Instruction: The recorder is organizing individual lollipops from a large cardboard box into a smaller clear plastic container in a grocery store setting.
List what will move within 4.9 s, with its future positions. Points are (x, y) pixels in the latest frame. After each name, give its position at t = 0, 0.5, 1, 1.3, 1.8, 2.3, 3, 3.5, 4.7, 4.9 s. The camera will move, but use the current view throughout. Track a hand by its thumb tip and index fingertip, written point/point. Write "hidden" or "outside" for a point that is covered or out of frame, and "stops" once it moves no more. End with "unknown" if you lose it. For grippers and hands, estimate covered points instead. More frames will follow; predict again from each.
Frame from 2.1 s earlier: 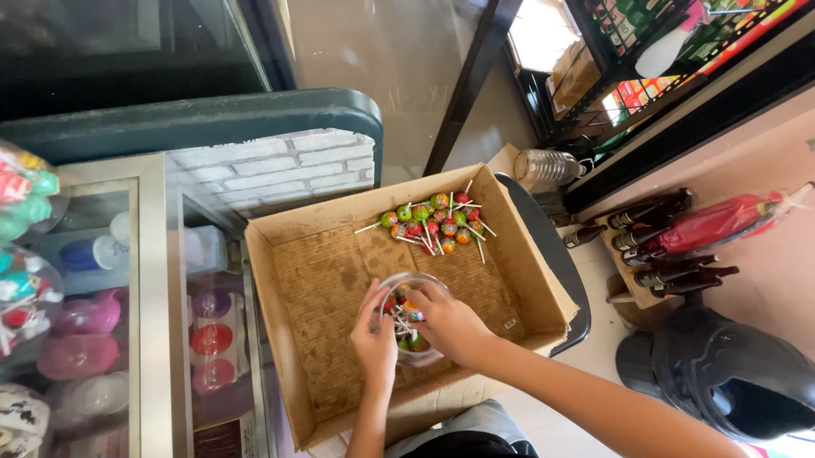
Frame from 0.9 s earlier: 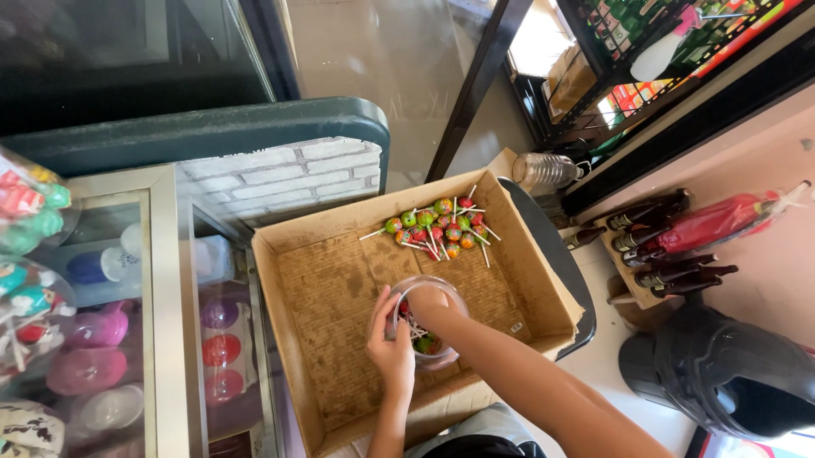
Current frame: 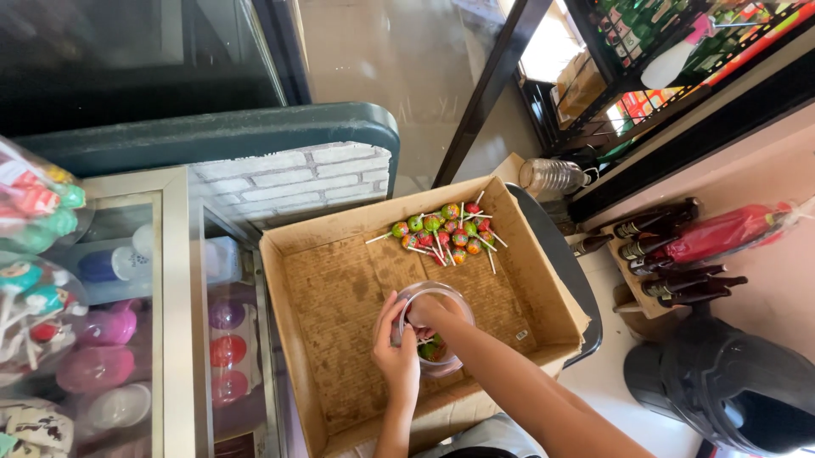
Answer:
orange and green lollipop: hidden hidden hidden hidden hidden (475, 233) (424, 327) hidden hidden hidden
yellow-orange and green lollipop: hidden hidden hidden hidden hidden (436, 204) (385, 287) (382, 289) (388, 292) (395, 292)
left hand: (405, 329)/(405, 303) (397, 292)/(398, 282) (446, 247)/(446, 238) (441, 224)/(446, 215) (446, 218)/(450, 210) (451, 215)/(432, 199) (401, 289)/(380, 272) (396, 293)/(377, 276) (402, 296)/(382, 280) (410, 295)/(391, 277)
right hand: (402, 321)/(405, 328) (434, 337)/(440, 339) (500, 269)/(497, 272) (472, 264)/(471, 257) (453, 250)/(447, 231) (472, 241)/(480, 223) (425, 336)/(418, 316) (401, 308)/(398, 316) (407, 308)/(400, 306) (421, 340)/(413, 335)

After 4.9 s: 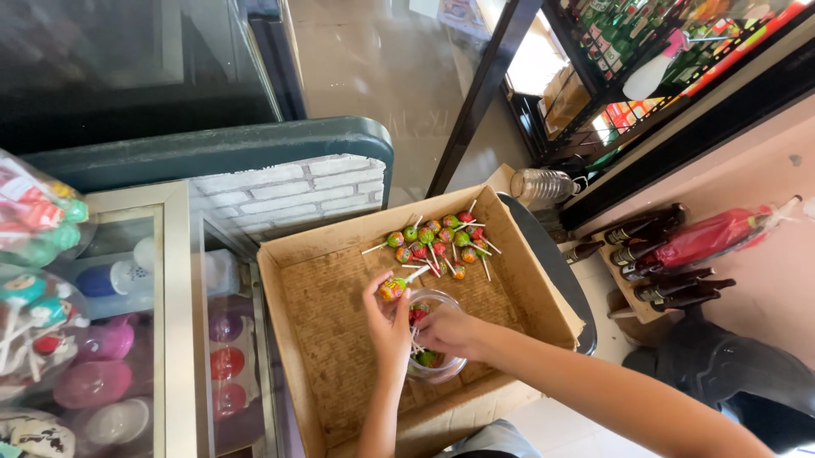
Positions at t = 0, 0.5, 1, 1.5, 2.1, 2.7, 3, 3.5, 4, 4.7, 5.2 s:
yellow-orange and green lollipop: (391, 290) (451, 294) (456, 300) (426, 316) hidden hidden hidden hidden hidden hidden hidden
left hand: (406, 292)/(387, 276) (472, 307)/(444, 268) (418, 312)/(425, 289) (401, 324)/(398, 310) (386, 321)/(395, 310) (380, 313)/(400, 306) (380, 308)/(401, 300) (375, 311)/(396, 306) (379, 291)/(385, 287) (453, 242)/(452, 236) (457, 239)/(454, 237)
right hand: (420, 339)/(411, 335) (459, 316)/(447, 267) (449, 314)/(447, 292) (423, 331)/(419, 304) (401, 326)/(400, 323) (406, 329)/(404, 327) (397, 318)/(397, 325) (396, 324)/(396, 330) (424, 336)/(427, 335) (488, 265)/(488, 260) (496, 237)/(488, 230)

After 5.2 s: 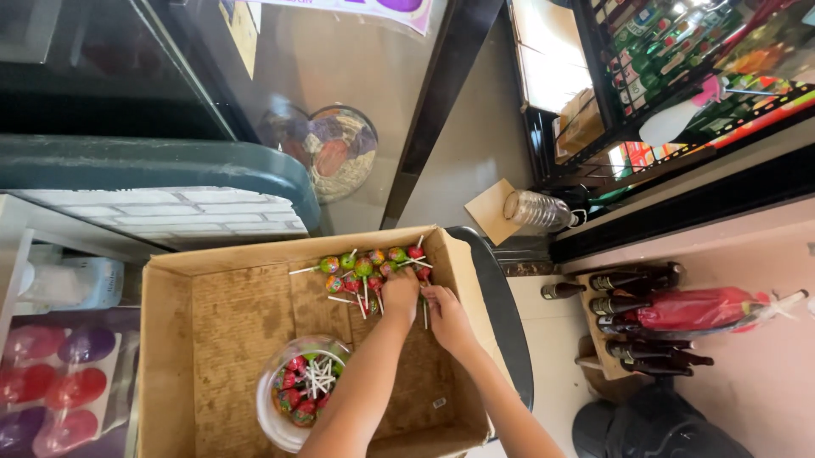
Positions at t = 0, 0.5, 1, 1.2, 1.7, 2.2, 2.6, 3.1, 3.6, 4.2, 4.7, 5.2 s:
clear plastic jar: (309, 393) (309, 393) (309, 393) (309, 393) (325, 405) (332, 400) (336, 396) stops
green and orange lollipop: hidden hidden (413, 306) (422, 303) (312, 409) hidden hidden hidden hidden hidden hidden hidden
red and green lollipop: hidden hidden (301, 333) (284, 326) (290, 350) (257, 392) (257, 390) (255, 393) (254, 402) (252, 400) (233, 416) (234, 401)
left hand: (408, 280)/(406, 277) (397, 330)/(400, 304) (320, 352)/(323, 329) (290, 332)/(294, 315) (322, 373)/(300, 338) (294, 384)/(262, 371) (296, 382)/(261, 370) (294, 384)/(262, 371) (293, 393)/(260, 378) (290, 395)/(256, 379) (257, 405)/(235, 393) (249, 405)/(231, 383)
right hand: (433, 301)/(426, 291) (418, 307)/(415, 287) (410, 315)/(415, 293) (416, 315)/(428, 292) (322, 432)/(309, 395) (336, 395)/(328, 373) (301, 390)/(313, 374) (313, 385)/(320, 366) (291, 401)/(300, 368) (312, 404)/(329, 397) (329, 408)/(332, 388) (315, 412)/(332, 403)

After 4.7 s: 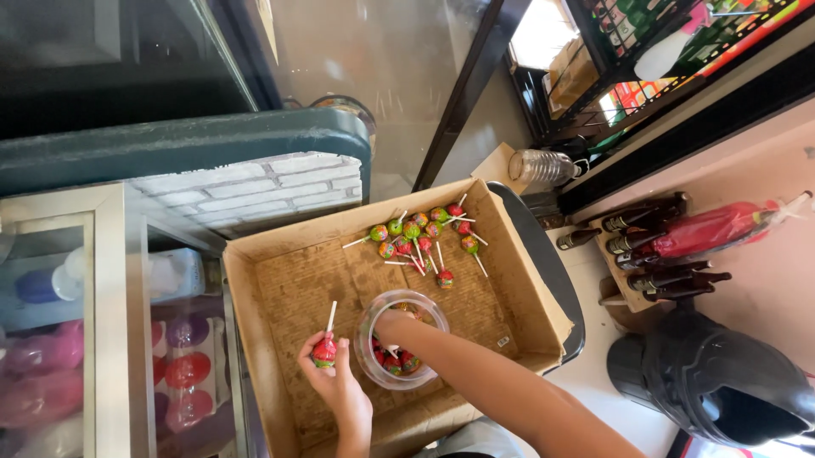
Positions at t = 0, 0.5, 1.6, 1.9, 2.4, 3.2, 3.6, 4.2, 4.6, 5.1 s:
clear plastic jar: (401, 340) (401, 340) (406, 327) (404, 325) (407, 325) (406, 326) (404, 326) (403, 330) (405, 332) (408, 324)
red and green lollipop: (323, 352) (325, 335) (411, 312) hidden hidden hidden hidden hidden hidden hidden
left hand: (342, 340)/(320, 335) (339, 336)/(318, 321) (383, 313)/(393, 290) (379, 321)/(376, 306) (362, 326)/(375, 310) (361, 327)/(373, 312) (362, 327)/(374, 312) (360, 330)/(373, 314) (364, 330)/(375, 315) (377, 268)/(379, 259)
right hand: (391, 353)/(389, 336) (382, 355)/(394, 346) (410, 333)/(405, 300) (403, 330)/(401, 308) (384, 310)/(381, 310) (379, 301)/(383, 296) (384, 307)/(386, 306) (379, 307)/(379, 302) (381, 309)/(382, 305) (439, 282)/(431, 278)

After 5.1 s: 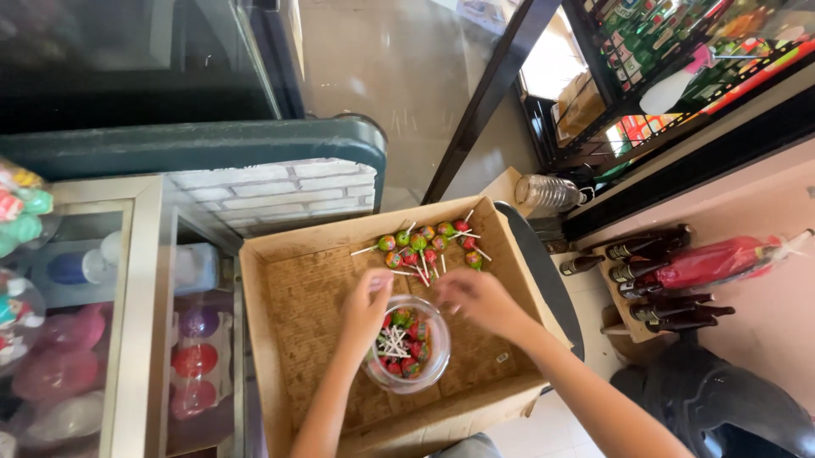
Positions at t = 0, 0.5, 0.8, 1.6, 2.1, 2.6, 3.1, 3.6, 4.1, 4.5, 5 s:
clear plastic jar: (406, 343) (406, 343) (406, 343) (406, 343) (406, 343) (413, 329) stops
red lollipop with orange label: (443, 292) (442, 293) (456, 304) (496, 296) (415, 317) hidden hidden hidden hidden hidden hidden
red and green lollipop: hidden hidden hidden (457, 246) (378, 240) (385, 261) (393, 283) (392, 283) (389, 281) (400, 259) (451, 264)
left hand: (384, 281)/(386, 273) (424, 266)/(429, 252) (426, 260)/(427, 262) (453, 241)/(450, 241) (364, 240)/(377, 223) (389, 277)/(402, 270) (383, 279)/(399, 272) (382, 279)/(397, 273) (377, 279)/(392, 271) (386, 263)/(396, 242) (405, 301)/(402, 269)
right hand: (443, 298)/(436, 294) (434, 301)/(448, 282) (448, 309)/(455, 296) (505, 301)/(498, 285) (416, 327)/(414, 305) (381, 313)/(379, 294) (397, 308)/(393, 312) (390, 313)/(396, 315) (414, 327)/(403, 321) (413, 286)/(414, 259) (449, 279)/(444, 252)

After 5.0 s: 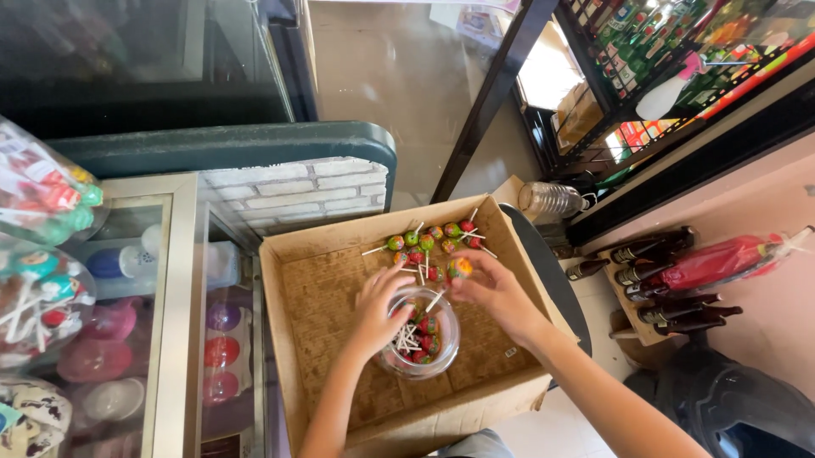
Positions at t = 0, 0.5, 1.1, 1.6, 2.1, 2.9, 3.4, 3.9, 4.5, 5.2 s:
clear plastic jar: (418, 333) (417, 329) (414, 336) (414, 336) (411, 335) (410, 340) (409, 338) (404, 335) (400, 347) (356, 417)
red and green lollipop: (458, 268) (414, 320) hidden hidden hidden hidden hidden hidden hidden hidden
left hand: (413, 307)/(409, 275) (396, 326)/(397, 305) (373, 338)/(382, 317) (375, 334)/(384, 319) (373, 336)/(383, 321) (374, 341)/(382, 324) (372, 341)/(380, 327) (375, 331)/(376, 317) (370, 351)/(361, 328) (322, 424)/(296, 420)
right hand: (457, 283)/(450, 256) (414, 337)/(407, 307) (399, 317)/(402, 315) (400, 326)/(401, 331) (400, 326)/(397, 328) (386, 324)/(391, 324) (386, 325)/(391, 320) (399, 342)/(406, 339) (406, 366)/(409, 361) (387, 419)/(381, 409)

